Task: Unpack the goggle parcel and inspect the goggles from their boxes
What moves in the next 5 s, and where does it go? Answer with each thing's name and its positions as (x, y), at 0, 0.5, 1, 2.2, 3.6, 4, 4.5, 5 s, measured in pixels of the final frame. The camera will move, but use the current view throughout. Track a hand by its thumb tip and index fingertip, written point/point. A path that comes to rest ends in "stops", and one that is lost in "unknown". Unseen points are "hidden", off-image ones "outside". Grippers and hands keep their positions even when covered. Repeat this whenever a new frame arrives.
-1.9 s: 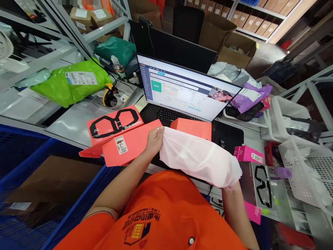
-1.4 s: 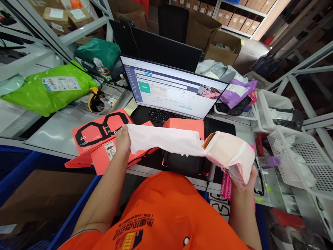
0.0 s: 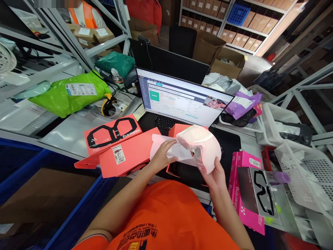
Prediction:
coral ski goggles with mirrored lens: (199, 146) (172, 146) (174, 147) (192, 159) (200, 153) (194, 159) (197, 164) (190, 155)
translucent white plastic bag: (168, 148) (159, 149) stops
white fabric goggle cover: (202, 146) (173, 145) (177, 150) (196, 152) (205, 147) (197, 154) (205, 160) (195, 161)
left hand: (179, 158)/(178, 142) (170, 156)/(179, 148) (182, 163)/(183, 150) (151, 140)/(143, 125) (180, 168)/(183, 169) (185, 163)/(181, 147) (161, 153)/(162, 143) (160, 154)/(159, 144)
right hand: (215, 155)/(208, 148) (189, 149)/(181, 149) (186, 174)/(195, 145) (198, 168)/(196, 154) (204, 157)/(201, 149) (199, 166)/(196, 154) (208, 174)/(203, 156) unknown

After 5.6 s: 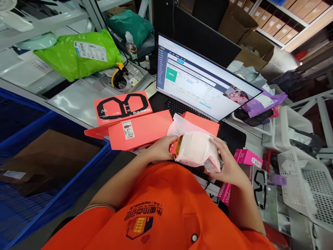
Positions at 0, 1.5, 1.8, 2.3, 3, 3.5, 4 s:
coral ski goggles with mirrored lens: (194, 149) (221, 140) (220, 142) (217, 140) (202, 143) (198, 146) (191, 134)
white fabric goggle cover: (198, 150) (227, 138) (225, 140) (221, 138) (206, 141) (201, 144) (194, 144)
left hand: (179, 156)/(184, 145) (180, 152)/(182, 154) (174, 153)/(175, 151) (179, 169)/(173, 170) (193, 148)/(195, 137) (198, 142)/(196, 142) (184, 134)/(187, 133)
right hand: (207, 170)/(209, 140) (232, 145)/(226, 138) (232, 146)/(225, 139) (227, 141)/(221, 136) (217, 147)/(206, 140) (212, 150)/(198, 144) (194, 157)/(201, 142)

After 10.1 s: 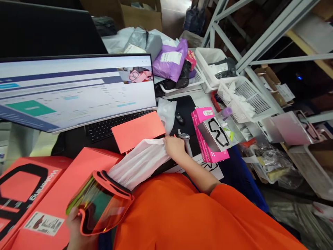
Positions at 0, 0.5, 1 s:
coral ski goggles with mirrored lens: (100, 203) (105, 193) (109, 184)
white fabric goggle cover: (139, 162) (144, 150) (150, 146)
right hand: (164, 139)/(166, 141) (167, 126)/(168, 128) (172, 126)/(172, 127)

